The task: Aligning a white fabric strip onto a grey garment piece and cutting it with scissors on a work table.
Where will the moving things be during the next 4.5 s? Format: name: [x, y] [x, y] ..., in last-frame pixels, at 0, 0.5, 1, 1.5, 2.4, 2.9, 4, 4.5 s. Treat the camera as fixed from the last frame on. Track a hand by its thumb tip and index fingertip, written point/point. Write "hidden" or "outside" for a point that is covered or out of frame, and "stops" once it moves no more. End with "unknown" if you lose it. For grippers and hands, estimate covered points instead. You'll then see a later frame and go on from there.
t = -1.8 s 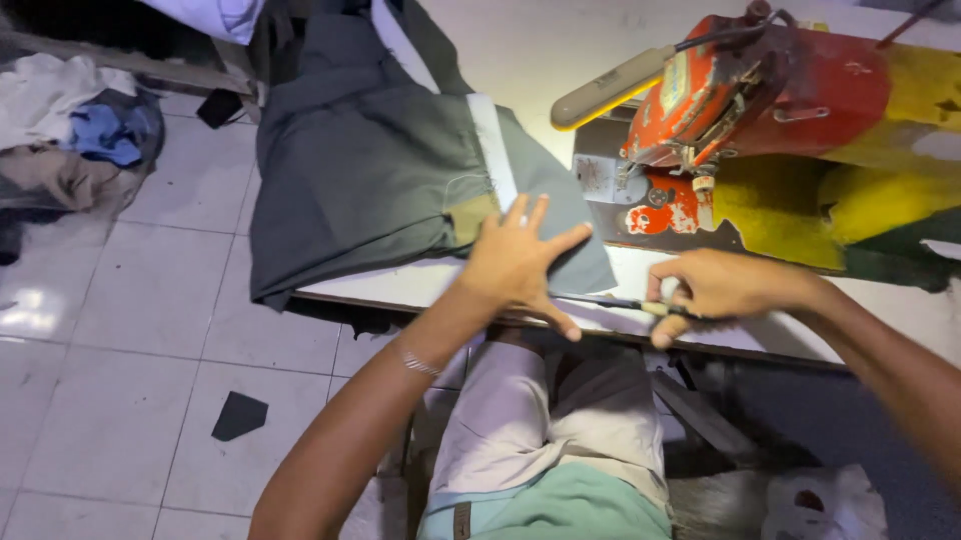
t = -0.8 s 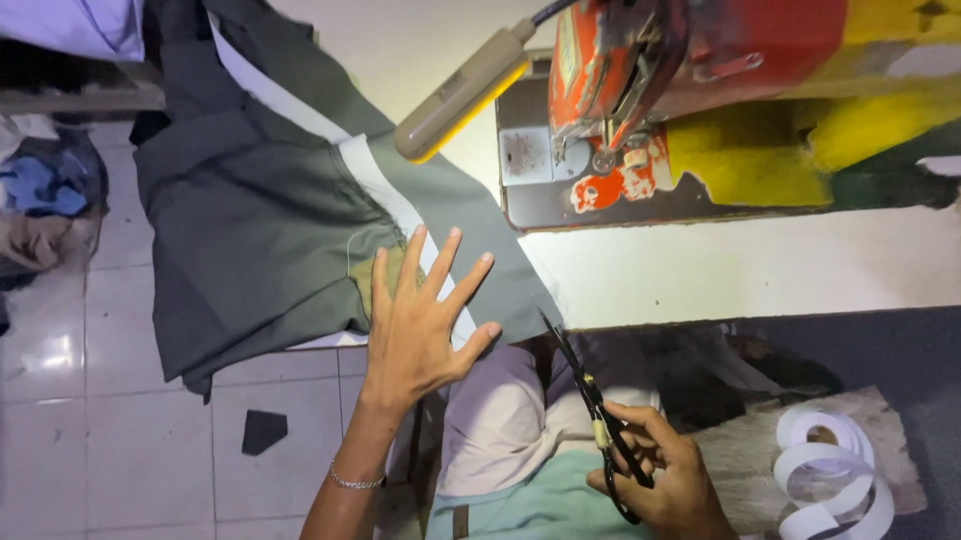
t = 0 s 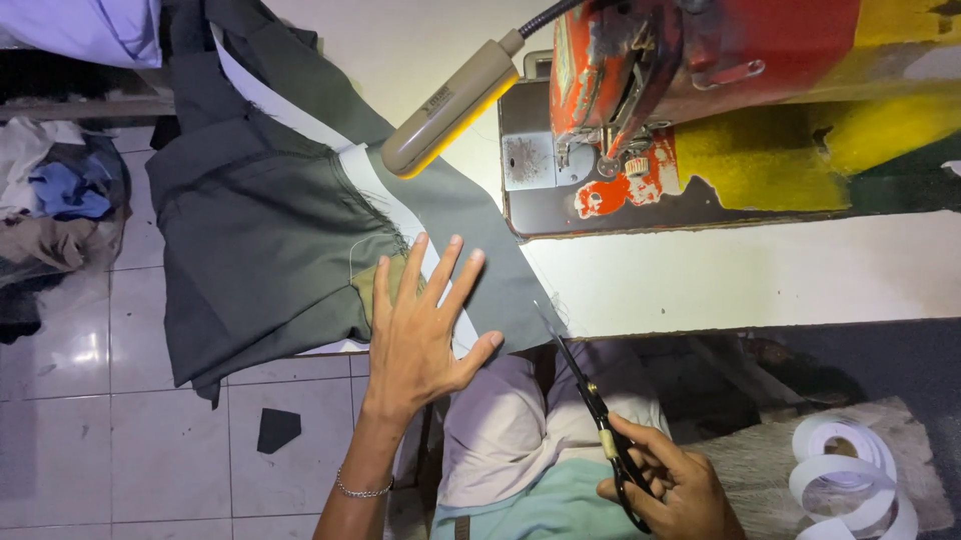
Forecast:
black tailor's scissors: [599, 414] [608, 420] [590, 392] [607, 427] [588, 396] [570, 377] [548, 351] [544, 329]
left hand: [502, 332]/[482, 256] [503, 332]/[462, 248] stops
right hand: [609, 483]/[610, 417] [617, 483]/[614, 422] [583, 456]/[594, 392] [600, 497]/[609, 429] [585, 462]/[593, 400] [561, 441]/[575, 381] [538, 413]/[555, 362] [531, 392]/[544, 345]

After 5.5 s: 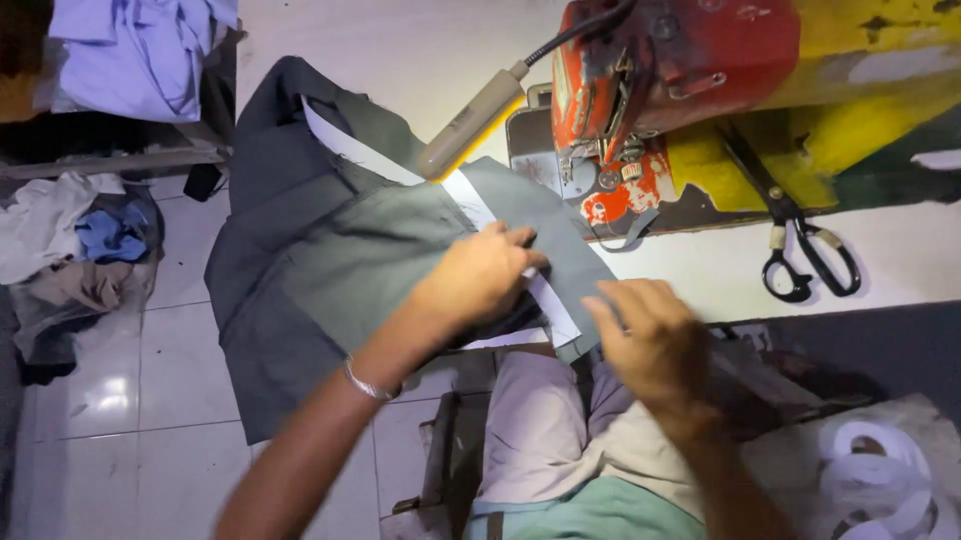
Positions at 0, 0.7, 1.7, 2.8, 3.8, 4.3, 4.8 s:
grey garment with white waistband strip: [383, 247] [375, 237] [375, 237] [384, 272] [189, 307] [337, 226] [364, 196]
left hand: [527, 281]/[539, 273] [553, 254]/[572, 259] [523, 276]/[502, 255] [302, 161]/[305, 145] unknown
right hand: [602, 297]/[613, 281] [564, 318]/[582, 318] [558, 320]/[574, 295] [599, 366]/[602, 324] [423, 374]/[429, 362] [575, 384]/[579, 382] [583, 355]/[583, 344]

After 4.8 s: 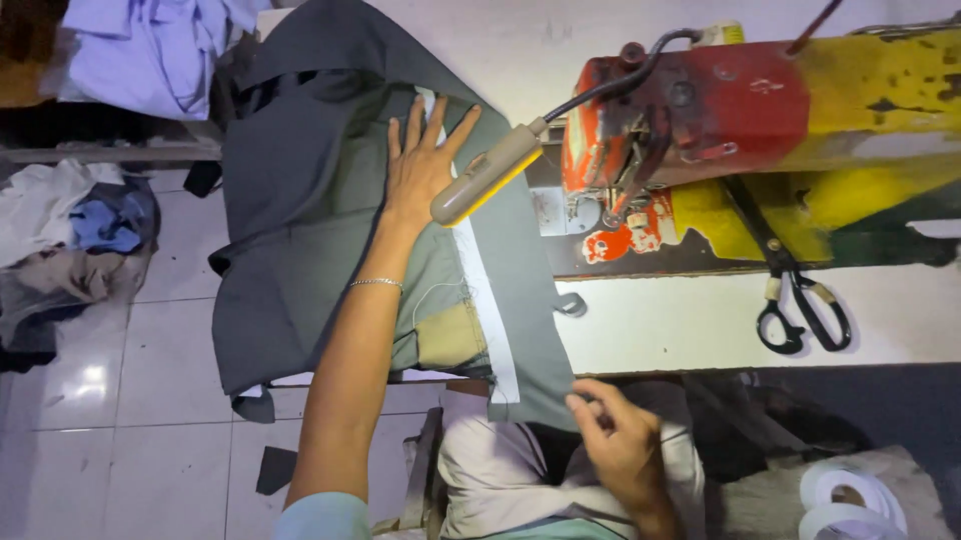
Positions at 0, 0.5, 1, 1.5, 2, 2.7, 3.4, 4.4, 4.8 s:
grey garment with white waistband strip: [375, 225] [370, 222] [367, 219] [367, 219] [367, 219] [367, 219] [364, 232] [349, 231] [349, 231]
black tailor's scissors: [782, 262] [791, 264] [675, 440] [724, 389] [601, 426] [585, 410] [581, 419] [572, 401] [574, 419]
left hand: [484, 160]/[478, 107] [529, 247]/[510, 155] [515, 249]/[520, 192] [519, 241]/[503, 170] [520, 255]/[521, 200] [515, 248]/[518, 197] [510, 273]/[505, 211] [500, 279]/[496, 226] [489, 279]/[481, 233]
right hand: [582, 397]/[583, 386] [781, 336]/[788, 294] [711, 476]/[674, 432] [757, 459]/[729, 392] [598, 477]/[604, 432] [570, 459]/[584, 414] [562, 472]/[583, 421] [553, 451]/[573, 404] [560, 479]/[577, 428]

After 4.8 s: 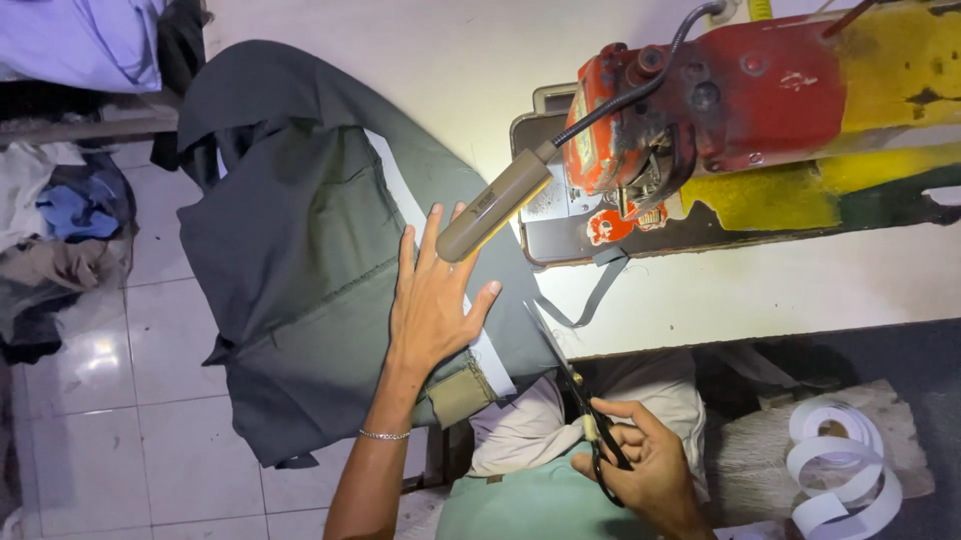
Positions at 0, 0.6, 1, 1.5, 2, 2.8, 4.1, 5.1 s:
grey garment with white waistband strip: [345, 255] [345, 255] [345, 255] [345, 255] [345, 255] [345, 255] [371, 314] [150, 374]
black tailor's scissors: [584, 402] [574, 394] [570, 387] [558, 365] [548, 341] [528, 286] [789, 239] [789, 239]
left hand: [495, 282]/[483, 232] [493, 279]/[481, 227] [494, 281]/[478, 223] [508, 290]/[474, 217] [519, 299]/[473, 214] [521, 304]/[466, 212] [339, 166]/[336, 148] outside
right hand: [574, 460]/[587, 409] [560, 454]/[581, 401] [554, 440]/[572, 389] [542, 414]/[559, 368] [532, 386]/[548, 347] [513, 331]/[534, 292] [528, 272]/[524, 268] [485, 362]/[458, 372]

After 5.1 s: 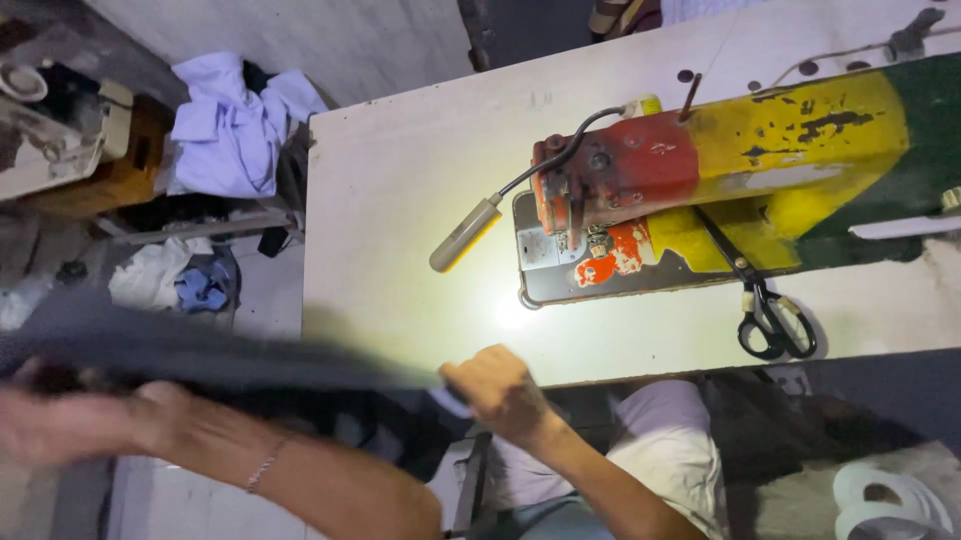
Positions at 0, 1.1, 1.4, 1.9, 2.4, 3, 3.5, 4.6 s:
grey garment with white waistband strip: [240, 363] [395, 263] [390, 278] [421, 328] [415, 322] [411, 323] [405, 330] [405, 330]
black tailor's scissors: [752, 282] [752, 282] [752, 282] [752, 282] [752, 282] [752, 282] [758, 307] [590, 406]
left hand: outside/[1, 402] [509, 275]/[492, 222] [495, 250]/[470, 203] [508, 281]/[487, 217] [509, 289]/[482, 235] [509, 292]/[486, 231] [501, 297]/[496, 251] [488, 297]/[479, 263]
right hand: [473, 366]/[451, 372] [563, 348]/[573, 315] [630, 341]/[630, 342] [642, 429]/[594, 412] [520, 307]/[538, 296] [811, 369]/[819, 361] [750, 343]/[762, 293] [597, 439]/[592, 404]

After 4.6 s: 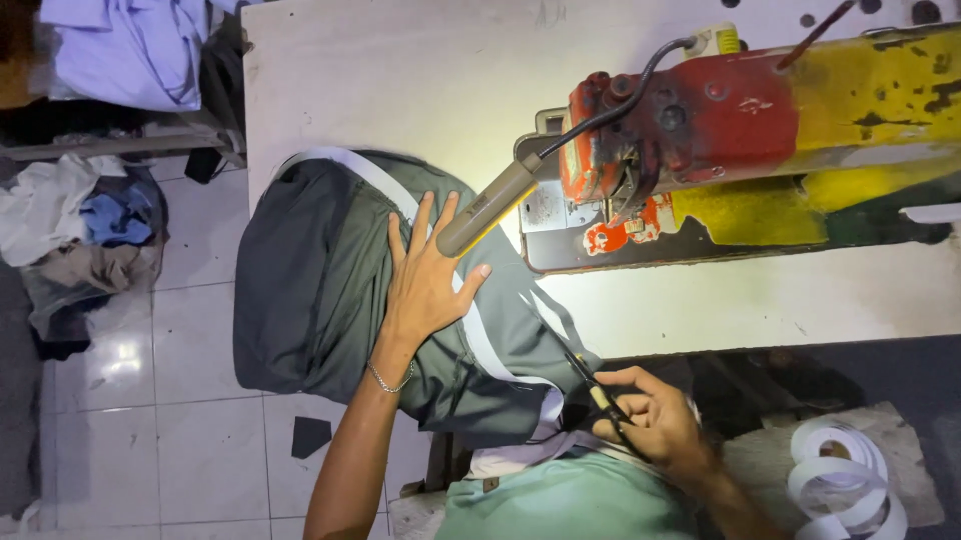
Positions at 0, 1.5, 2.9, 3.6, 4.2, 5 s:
grey garment with white waistband strip: [398, 297] [398, 297] [398, 297] [398, 297] [398, 297] [414, 335]
black tailor's scissors: [593, 387] [606, 387] [540, 331] [533, 311] [671, 370] [769, 258]
left hand: [488, 266]/[477, 223] [520, 308]/[479, 238] [531, 325]/[472, 223] [532, 332]/[463, 224] [532, 332]/[472, 229] [458, 322]/[444, 277]
right hand: [602, 424]/[595, 384] [610, 427]/[606, 380] [546, 380]/[556, 336] [539, 358]/[552, 308] [684, 406]/[687, 359] [517, 259]/[529, 253]

